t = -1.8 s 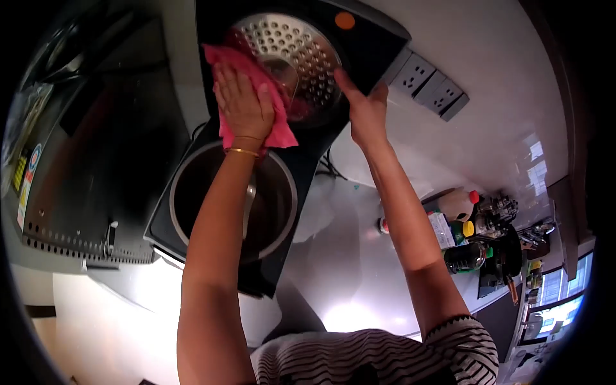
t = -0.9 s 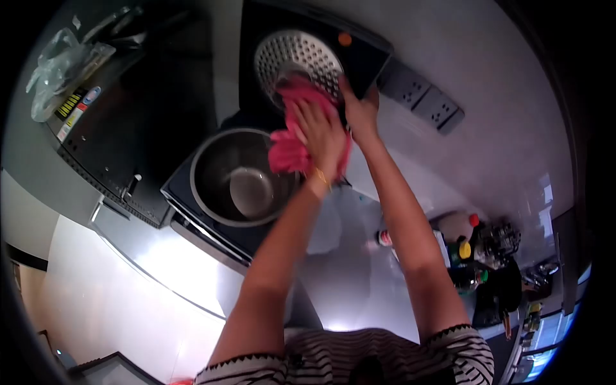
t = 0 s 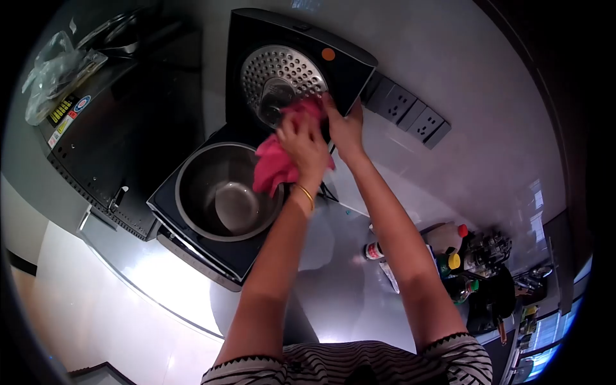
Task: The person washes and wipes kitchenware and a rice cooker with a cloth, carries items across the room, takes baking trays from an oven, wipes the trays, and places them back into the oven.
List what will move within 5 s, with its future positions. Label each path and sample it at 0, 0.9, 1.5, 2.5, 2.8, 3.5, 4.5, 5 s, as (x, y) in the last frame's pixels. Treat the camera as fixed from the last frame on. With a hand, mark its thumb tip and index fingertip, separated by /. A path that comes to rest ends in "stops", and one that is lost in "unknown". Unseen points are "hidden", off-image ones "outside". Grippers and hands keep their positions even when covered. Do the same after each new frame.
pink cloth: (287, 149) (273, 137) (276, 145) (284, 165) (279, 105) (274, 105) (268, 185) (301, 96)
left hand: (316, 120)/(312, 111) (302, 109)/(299, 102) (310, 111)/(306, 110) (319, 124)/(315, 120) (278, 62)/(271, 54) (292, 62)/(289, 47) (321, 143)/(314, 145) (264, 36)/(272, 31)
right hand: (326, 95)/(340, 85) (327, 99)/(339, 89) (325, 95)/(338, 86) (325, 91)/(336, 84) (330, 92)/(340, 83) (330, 96)/(340, 85) (330, 97)/(341, 88) (343, 100)/(342, 89)

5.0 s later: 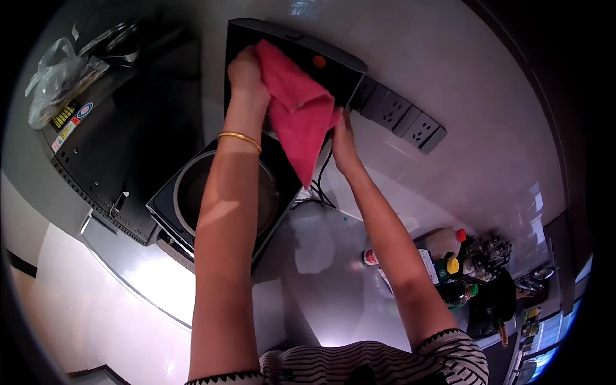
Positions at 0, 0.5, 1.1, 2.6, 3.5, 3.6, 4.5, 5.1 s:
pink cloth: (296, 104) (302, 193) (207, 149) (221, 132) (303, 143) (266, 125) (257, 145) (247, 168)
left hand: (259, 45)/(267, 41) (303, 157)/(301, 154) (197, 110)/(193, 105) (255, 142)/(246, 147) (289, 124)/(279, 120) (235, 102)/(233, 99) (238, 145)/(242, 140) (240, 162)/(233, 140)
right hand: (337, 108)/(337, 96) (342, 107)/(344, 97) (334, 109)/(339, 97) (328, 110)/(334, 104) (332, 119)/(337, 112) (323, 154)/(336, 144) (285, 184)/(278, 180) (278, 183)/(275, 173)

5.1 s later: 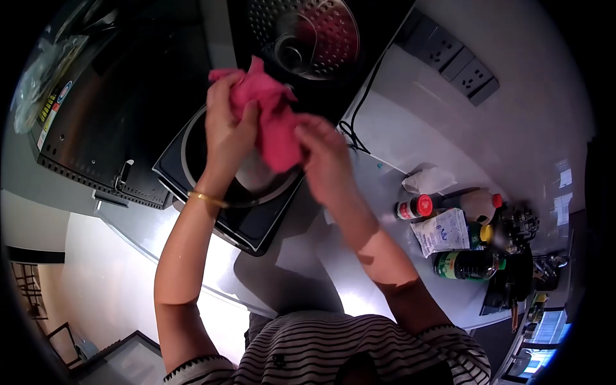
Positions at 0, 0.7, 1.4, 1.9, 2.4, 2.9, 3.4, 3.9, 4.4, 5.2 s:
pink cloth: (266, 114) (250, 65) (300, 4) (350, 28) (348, 21) (279, 68) outside (294, 76) outside (368, 196)
left hand: (256, 106)/(245, 81) (261, 68)/(247, 55) (300, 7)/outside (341, 43)/(329, 22) (354, 30)/(342, 9) (271, 56)/(264, 56) outside (294, 76)/(275, 73) outside (349, 197)/(351, 182)
right hand: (306, 130)/(302, 118) (370, 108)/(382, 96) (363, 32)/(378, 22) (365, 34)/(379, 26) (367, 42)/(379, 25) (345, 52)/(377, 28) (344, 60)/(381, 27) (340, 63)/(373, 35) (344, 60)/(372, 35) (356, 107)/(373, 87)

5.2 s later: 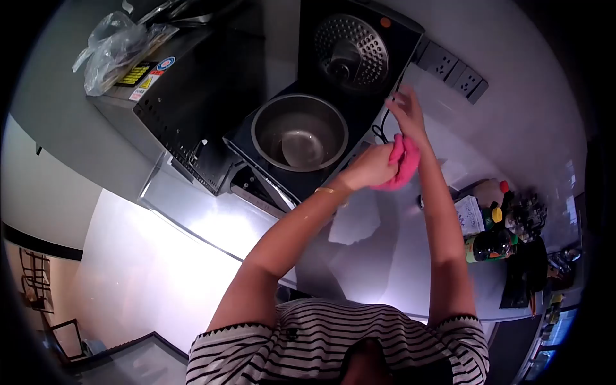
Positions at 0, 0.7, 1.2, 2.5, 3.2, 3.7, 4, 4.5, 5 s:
pink cloth: (401, 164) (444, 323) (484, 353) hidden (522, 366) (536, 335) stops
large steel mixing bowl with baking tools: hidden hidden hidden (545, 327) (545, 327) (545, 327) (545, 327) (544, 330) (536, 337)
left hand: (389, 164)/(388, 155) (450, 323)/(453, 318) (487, 356)/(486, 354) unknown
right hand: (389, 105)/(398, 92) (409, 366)/(409, 362) (478, 362)/(478, 359) unknown

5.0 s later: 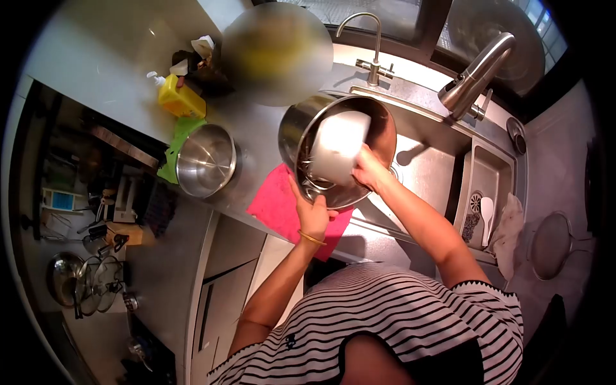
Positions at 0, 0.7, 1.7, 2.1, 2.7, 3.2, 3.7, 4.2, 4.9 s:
large steel mixing bowl with baking tools: (337, 151) (363, 125) (304, 172) (198, 294) outside outside outside outside hidden
left hand: (321, 198)/(299, 176) (347, 177)/(338, 165) (299, 255)/(285, 243) (223, 351)/(212, 346) outside outside outside outside unknown
right hand: (347, 136)/(338, 137) (365, 127)/(354, 126) (294, 174)/(289, 173) (172, 327)/(176, 313) (178, 384)/(183, 384) outside outside outside unknown

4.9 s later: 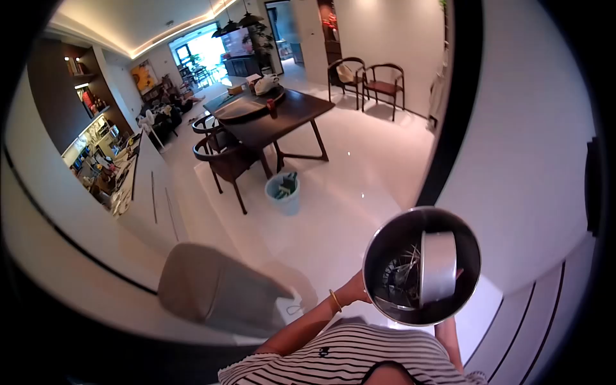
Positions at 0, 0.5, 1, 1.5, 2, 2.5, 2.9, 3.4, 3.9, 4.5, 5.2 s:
large steel mixing bowl with baking tools: (422, 266) (372, 109) (351, 74) (319, 61) (292, 51) (290, 47) (288, 45) (290, 43) (283, 42) (264, 40) (251, 48)
right hand: (446, 254)/(430, 250) (386, 103)/(381, 106) (359, 72)/(361, 73) (325, 59)/(324, 61) (298, 52)/(297, 53) (293, 48)/(294, 49) (290, 45)/(292, 46) (296, 42)/(296, 44) (289, 41)/(288, 42) (269, 40)/(268, 40) (272, 49)/(272, 49)

